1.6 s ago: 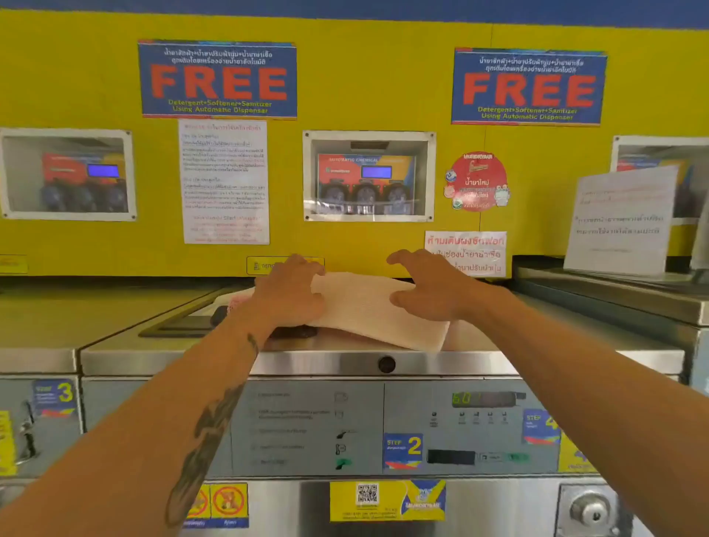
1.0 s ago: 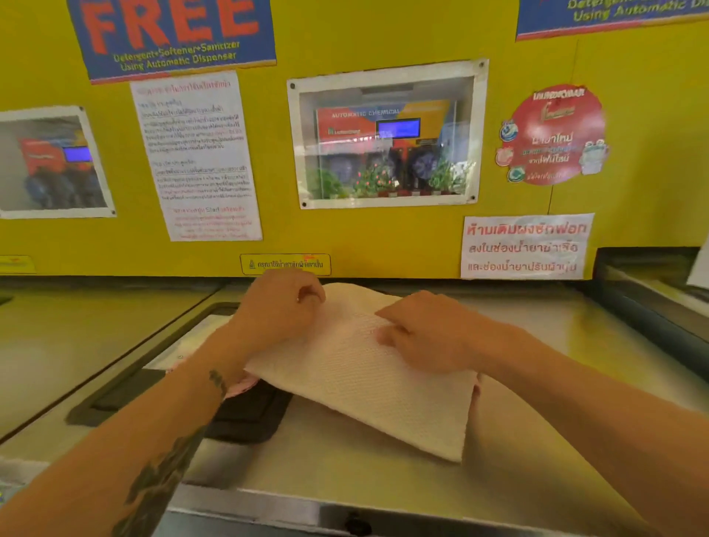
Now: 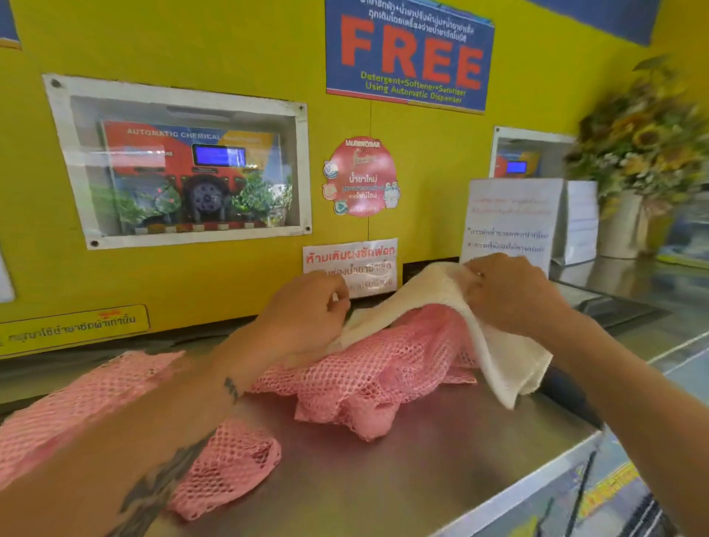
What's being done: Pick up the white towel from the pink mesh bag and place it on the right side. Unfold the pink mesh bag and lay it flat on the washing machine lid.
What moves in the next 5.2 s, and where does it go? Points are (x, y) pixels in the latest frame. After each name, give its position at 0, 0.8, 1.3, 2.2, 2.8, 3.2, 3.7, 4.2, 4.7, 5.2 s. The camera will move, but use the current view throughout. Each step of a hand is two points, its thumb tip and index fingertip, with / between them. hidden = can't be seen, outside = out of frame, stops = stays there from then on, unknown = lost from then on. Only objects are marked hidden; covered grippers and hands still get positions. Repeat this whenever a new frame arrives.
white towel: (471, 316) (435, 387) (454, 387) (408, 410) (281, 414) stops
pink mesh laundry bag: (133, 410) (133, 410) (133, 410) (133, 410) (133, 410) (133, 410) (133, 410) outside outside outside
pink mesh laundry bag: (371, 371) (342, 383) (313, 376) (260, 373) (171, 346) (240, 316) (355, 349) (344, 334) stops
left hand: (347, 295)/(349, 300) (349, 356)/(341, 357) (234, 372)/(263, 367) (229, 378)/(230, 345) (130, 307)/(138, 301) (132, 304)/(132, 296) (175, 343)/(187, 336) outside outside outside/(21, 376)
right hand: (469, 282)/(459, 282) (393, 323)/(389, 327) (418, 315)/(420, 317) (322, 342)/(311, 321) (142, 400)/(146, 329) (261, 287)/(239, 251) (348, 368)/(335, 316) (121, 470)/(93, 411) (183, 328)/(158, 322) (208, 377)/(176, 351)

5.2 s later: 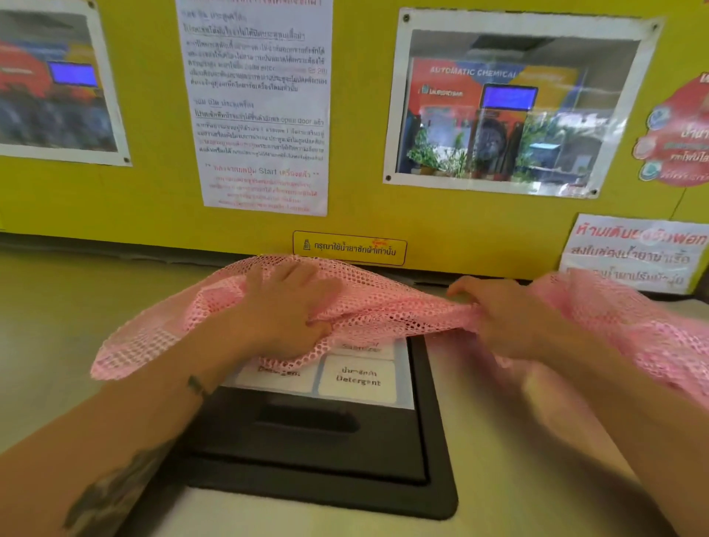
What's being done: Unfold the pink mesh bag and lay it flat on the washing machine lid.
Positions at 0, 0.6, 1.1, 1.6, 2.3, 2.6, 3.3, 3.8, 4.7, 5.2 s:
pink mesh laundry bag: (332, 310) (325, 320) (353, 320) (369, 350) (351, 340) (351, 326) (271, 332) (251, 320) (233, 321) (248, 314)
left hand: (330, 323)/(340, 278) (275, 280)/(275, 274) (336, 332)/(330, 266) (349, 341)/(349, 295) (275, 288)/(309, 274) (332, 324)/(353, 309) (359, 356)/(363, 318) (364, 316)/(376, 302) (367, 290)/(351, 325) (389, 346)/(389, 363)
right hand: (474, 326)/(445, 292) (460, 327)/(429, 289) (496, 299)/(485, 299) (435, 304)/(424, 303) (472, 344)/(438, 349) (352, 398)/(340, 351) (417, 371)/(407, 319) (450, 323)/(451, 314) (447, 336)/(415, 315) (496, 324)/(464, 333)

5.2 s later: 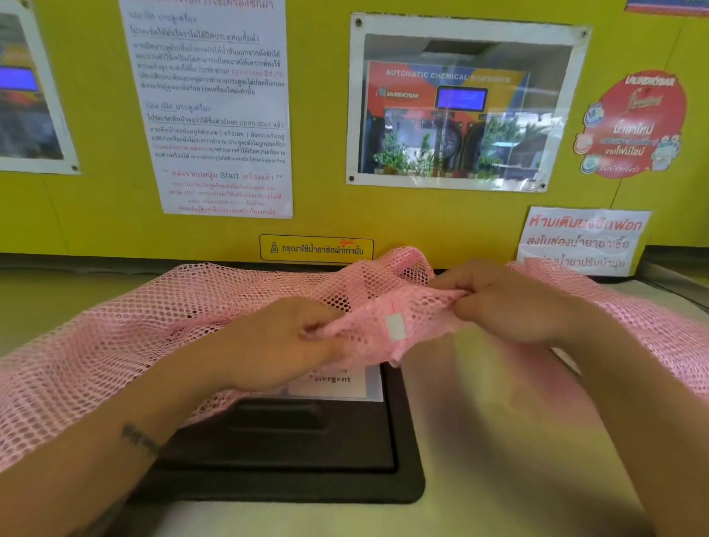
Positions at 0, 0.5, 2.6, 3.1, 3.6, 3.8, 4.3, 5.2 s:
pink mesh laundry bag: (216, 321) (253, 341) (262, 432) (276, 404) (241, 395) (255, 396) (272, 400) (303, 418)
left hand: (355, 341)/(356, 358) (355, 359)/(366, 327) (207, 294)/(225, 282) (228, 309)/(230, 305) (181, 248)/(205, 243) (162, 313)/(152, 299) (238, 304)/(225, 291) (216, 303)/(195, 309)
right hand: (455, 313)/(427, 324) (411, 352)/(398, 316) unknown

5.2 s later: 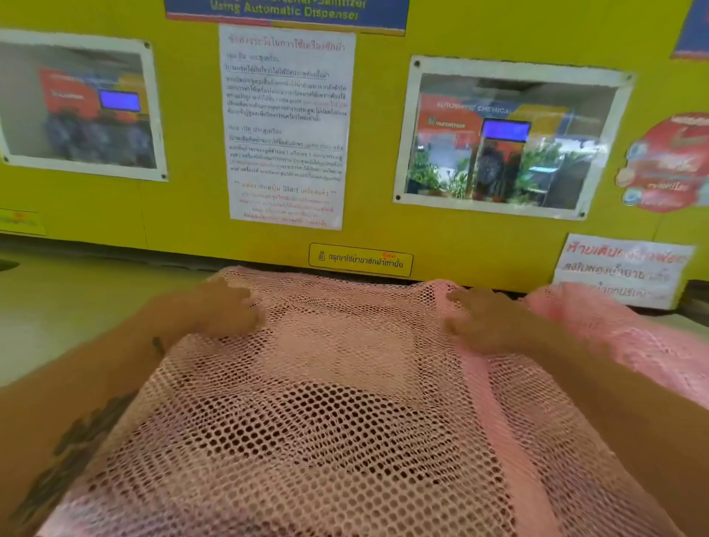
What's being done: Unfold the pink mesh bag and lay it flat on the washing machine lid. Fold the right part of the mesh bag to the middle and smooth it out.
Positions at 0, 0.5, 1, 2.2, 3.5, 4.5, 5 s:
pink mesh laundry bag: (343, 410) (334, 417) (369, 454) (325, 435) (480, 388) stops
pink mesh laundry bag: (626, 338) (626, 338) (626, 338) (626, 338) (708, 347) outside (655, 327)
left hand: (275, 300)/(253, 304) (340, 337)/(331, 312) (426, 382)/(422, 347) (367, 339)/(352, 299) (595, 337)/(598, 308) (538, 269)/(551, 276) (529, 342)/(539, 305)
right hand: (439, 323)/(445, 295) (451, 340)/(456, 318) (519, 417)/(498, 347) (434, 366)/(446, 320) (705, 304)/(679, 294) outside/(685, 264) (632, 333)/(615, 320)

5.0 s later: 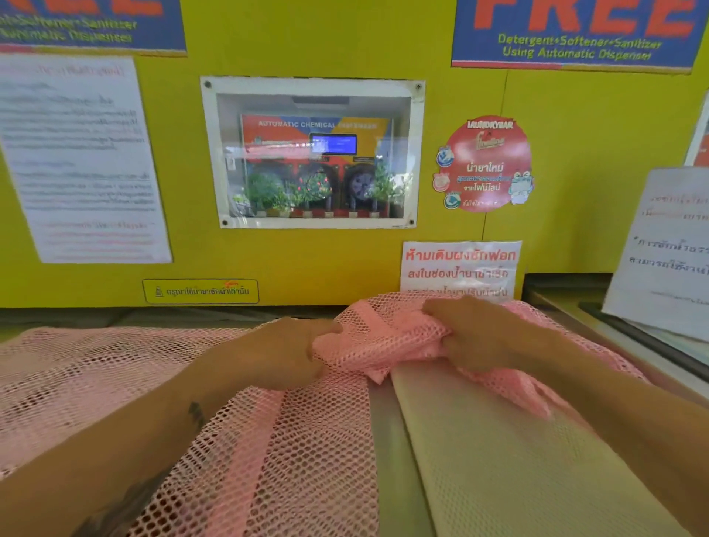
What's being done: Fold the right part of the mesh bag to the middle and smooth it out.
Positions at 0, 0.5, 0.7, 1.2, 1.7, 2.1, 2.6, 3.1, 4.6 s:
pink mesh laundry bag: (432, 338) (479, 421) (488, 432) (478, 423) (481, 424) (385, 414) (230, 436) (142, 448) (10, 494)
left hand: (328, 367)/(351, 323) (358, 395)/(381, 353) (374, 400)/(419, 360) (364, 313)/(373, 314) (357, 304)/(373, 299) (250, 282)/(273, 291) (139, 370)/(146, 367) outside outside
right hand: (433, 343)/(422, 330) (442, 322)/(417, 296) (434, 332)/(416, 292) (445, 312)/(442, 306) (449, 355)/(445, 349) (292, 289)/(292, 288) (152, 248)/(158, 251) (138, 279)/(148, 275) (39, 331)/(43, 336)

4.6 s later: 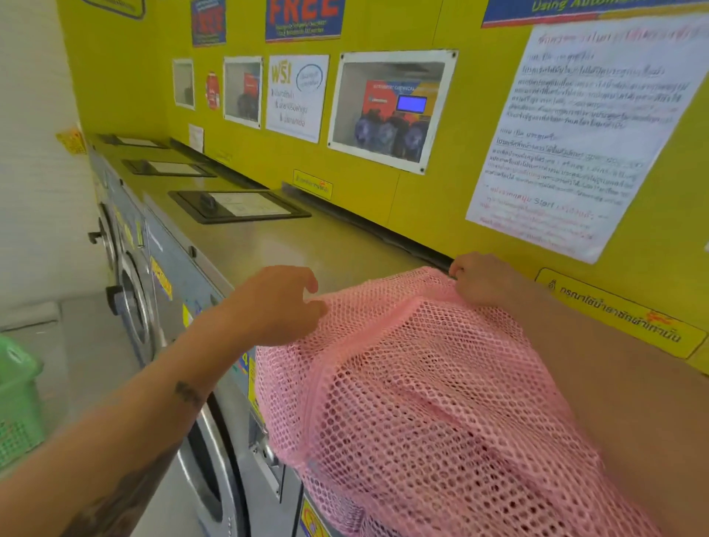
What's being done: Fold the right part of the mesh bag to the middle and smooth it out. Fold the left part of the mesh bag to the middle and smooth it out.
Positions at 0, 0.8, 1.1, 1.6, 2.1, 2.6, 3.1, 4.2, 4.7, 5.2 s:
pink mesh laundry bag: (443, 410) (437, 396) (484, 426) outside outside outside outside outside outside outside
left hand: (327, 302)/(320, 286) (351, 317)/(359, 294) (351, 318)/(354, 300) (618, 487)/(637, 496) outside outside outside outside outside outside
right hand: (462, 279)/(455, 282) (445, 277)/(445, 279) (464, 291)/(452, 281) outside outside outside outside outside outside outside

